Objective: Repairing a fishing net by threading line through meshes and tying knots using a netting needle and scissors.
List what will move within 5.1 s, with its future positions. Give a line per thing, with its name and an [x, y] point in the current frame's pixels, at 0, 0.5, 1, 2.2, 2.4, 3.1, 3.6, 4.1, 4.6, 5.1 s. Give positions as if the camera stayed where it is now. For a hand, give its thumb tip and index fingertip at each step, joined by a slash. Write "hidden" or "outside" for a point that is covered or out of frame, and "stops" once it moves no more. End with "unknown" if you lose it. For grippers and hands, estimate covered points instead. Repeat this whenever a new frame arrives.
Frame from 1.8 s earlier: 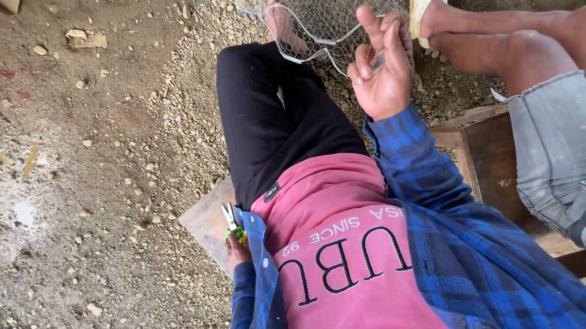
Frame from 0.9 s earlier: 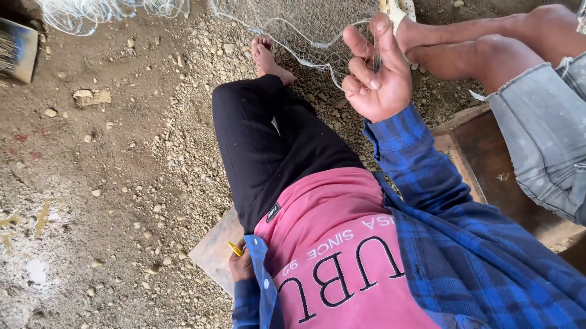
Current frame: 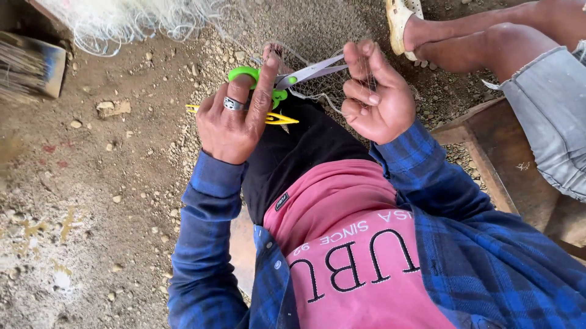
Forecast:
green-handled scissors: [291, 80] [292, 78] [306, 76] [302, 72] [299, 72] [306, 75] [313, 75] [255, 70] [290, 76] [235, 107]
yellow netting needle: [245, 114] [237, 113] [249, 111] [247, 106] [244, 109] [250, 109] [258, 109] [251, 112] [294, 114] [245, 139]
fishing net with weighted line: [334, 69] [336, 71] [342, 74] [340, 74] [342, 76] [343, 80] [347, 81] [348, 71] [330, 76] [297, 87]
left hand: [259, 78]/[270, 62] [258, 77]/[276, 58] [277, 77]/[288, 54] [284, 72]/[283, 52] [263, 69]/[280, 55] [279, 71]/[290, 57] [291, 74]/[296, 57] [283, 95]/[268, 83] [314, 91]/[299, 67] [260, 117]/[238, 97]
right hand: [373, 51]/[372, 56] [369, 53]/[360, 56] [374, 55]/[370, 62] [382, 50]/[369, 46] [382, 52]/[377, 55] [379, 55]/[367, 55] [374, 62]/[363, 54] [391, 49]/[386, 60] [374, 76]/[345, 57] [346, 49]/[349, 54]

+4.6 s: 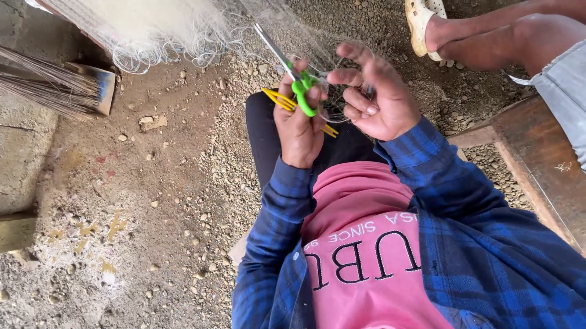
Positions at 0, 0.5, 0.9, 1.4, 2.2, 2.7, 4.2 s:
green-handled scissors: [294, 76] [246, 109] [242, 116] [290, 123] [240, 136] [238, 135] [251, 151]
yellow netting needle: [299, 111] [256, 138] [253, 145] [296, 142] [265, 153] [264, 154] [234, 194]
fishing net with weighted line: [330, 73] [300, 87] [322, 79] [312, 85] [286, 106] [284, 109] [277, 113]
left hand: [317, 89]/[302, 68] [269, 117]/[249, 99] [265, 124]/[246, 109] [305, 122]/[300, 121] [256, 131]/[246, 130] [258, 133]/[247, 130] [251, 151]/[231, 145]
right hand: [367, 68]/[342, 54] [344, 47]/[348, 51] [336, 59]/[335, 59] [333, 65]/[329, 70] [315, 69]/[313, 73] [305, 79]/[307, 82] [283, 103]/[283, 107]

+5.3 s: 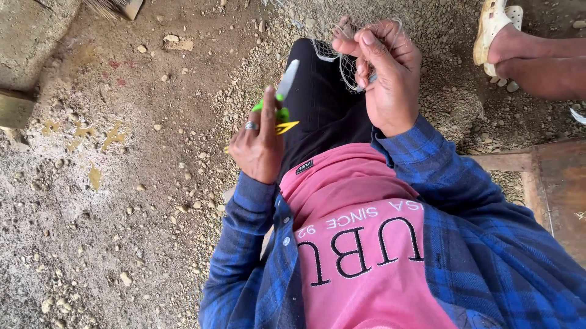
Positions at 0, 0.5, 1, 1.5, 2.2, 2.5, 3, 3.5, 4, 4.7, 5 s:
green-handled scissors: [279, 97] [299, 82] [304, 80] [255, 157] [282, 98] [281, 97] [265, 113] [264, 200] [261, 199] [255, 198] [255, 198]
yellow netting needle: [264, 135] [270, 121] [270, 120] [259, 171] [245, 138] [244, 138] [250, 148] [254, 219] [303, 100] [286, 136] [287, 135]
fishing net with weighted line: [346, 53] [344, 54] [345, 51] [360, 42] [334, 55] [331, 56] [334, 57] [362, 37] [342, 41] [300, 88] [296, 87]
left hand: [283, 108]/[268, 92] [298, 85]/[286, 68] [298, 86]/[291, 68] [257, 170]/[249, 152] [276, 95]/[268, 84] [275, 92]/[268, 83] [266, 119]/[255, 108] [266, 210]/[256, 206] [303, 73]/[329, 78] [280, 112]/[285, 109] [284, 111]/[288, 107]
right hand: [364, 35]/[362, 41] [357, 40]/[357, 47] [356, 41]/[352, 48] [369, 37]/[367, 39] [345, 50]/[346, 61] [342, 52]/[340, 58] [350, 47]/[350, 54] [381, 32]/[381, 40] [359, 39]/[357, 40] [320, 65]/[320, 67] [315, 78]/[314, 75]

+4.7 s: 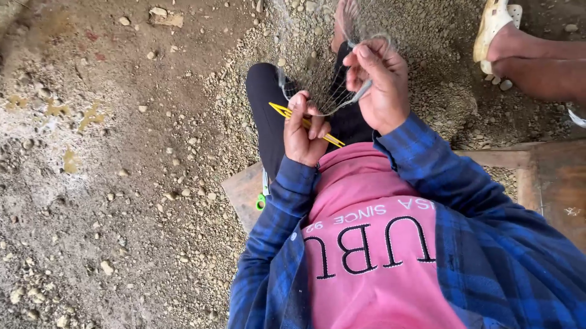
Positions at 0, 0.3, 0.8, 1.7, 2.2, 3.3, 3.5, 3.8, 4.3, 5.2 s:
yellow netting needle: [307, 124] [309, 124] [327, 88] [345, 63] [443, 91] [473, 158] [475, 165] [477, 174] [482, 186] [480, 189]
fishing net with weighted line: [330, 73] [326, 72] [391, 47] [385, 48] [384, 46] [381, 55] [382, 56] [385, 53] [387, 47] [385, 47]
left hand: [302, 98]/[307, 95] [308, 97]/[312, 94] [326, 89]/[331, 82] [338, 66]/[355, 46] [461, 114]/[466, 111] [491, 163]/[504, 169] [494, 171]/[505, 177] [494, 184]/[507, 187] [493, 187]/[509, 193] [489, 190]/[508, 197]
right hand: [359, 50]/[358, 52] [352, 63]/[350, 60] [410, 46]/[407, 44] [399, 49]/[394, 49] [416, 53]/[418, 41] [384, 63]/[383, 33] [386, 67]/[379, 37] [392, 60]/[385, 29] [396, 47]/[387, 12] [394, 47]/[384, 12]

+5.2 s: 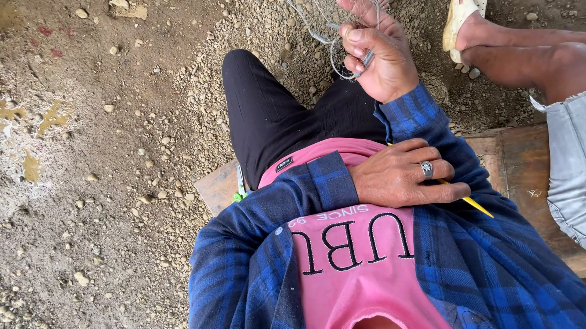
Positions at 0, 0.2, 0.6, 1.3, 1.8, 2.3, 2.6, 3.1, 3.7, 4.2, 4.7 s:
yellow netting needle: [441, 181] [441, 181] [441, 181] [310, 66] [309, 62] [353, 35] [329, 2] [286, 43] [361, 118] [322, 134] [322, 101]
fishing net with weighted line: [343, 38] [343, 38] [341, 39] [350, 33] [353, 27] [360, 17] [348, 36] [353, 37] [345, 43] [342, 32] [344, 41]
left hand: [450, 182]/[468, 188] [449, 182]/[468, 189] [447, 181]/[467, 188] [299, 75]/[316, 53] [299, 67]/[329, 45] [357, 42]/[355, 18] outside [315, 37]/[334, 31] [387, 152]/[384, 144] [325, 140]/[330, 118] [305, 112]/[322, 82]
right hand: [352, 38]/[341, 2] [352, 37]/[340, 2] [351, 38]/[340, 2] [362, 44]/outside [354, 45]/outside [340, 43]/outside [342, 43]/outside [364, 43]/[336, 6] [348, 59]/[327, 16] [343, 64]/[325, 14] [356, 60]/[340, 11]

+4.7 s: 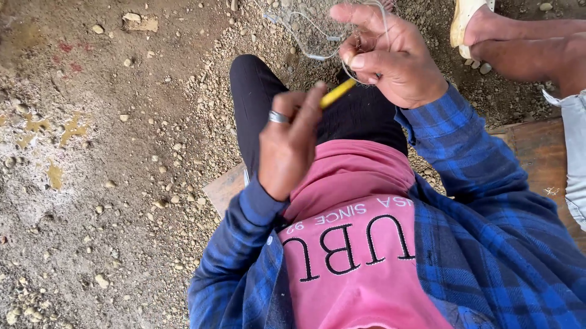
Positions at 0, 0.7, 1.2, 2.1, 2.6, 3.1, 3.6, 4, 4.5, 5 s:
yellow netting needle: [320, 104] [314, 77] [336, 45] [294, 73] [392, 218] [342, 146] [351, 152] [376, 154] [277, 37] [438, 207]
fishing net with weighted line: [341, 44] [345, 39] [338, 26] [341, 46] [342, 48] [334, 35] [343, 36] [360, 32] [357, 54] [371, 31]
left hand: [305, 115]/[319, 85] [305, 91]/[315, 68] [324, 65]/[333, 37] [321, 65]/[335, 61] [400, 213]/[408, 218] [344, 153]/[350, 124] [349, 158]/[364, 131] [371, 164]/[389, 128] [298, 27]/[323, 20] [458, 205]/[476, 215]
right hand: [352, 62]/[336, 15] [353, 53]/outside [328, 54]/outside [358, 48]/[326, 15] [353, 57]/[331, 14] [340, 71]/[322, 18] [354, 65]/[346, 5] [357, 73]/outside [368, 54]/[370, 9] [389, 25]/[392, 16]

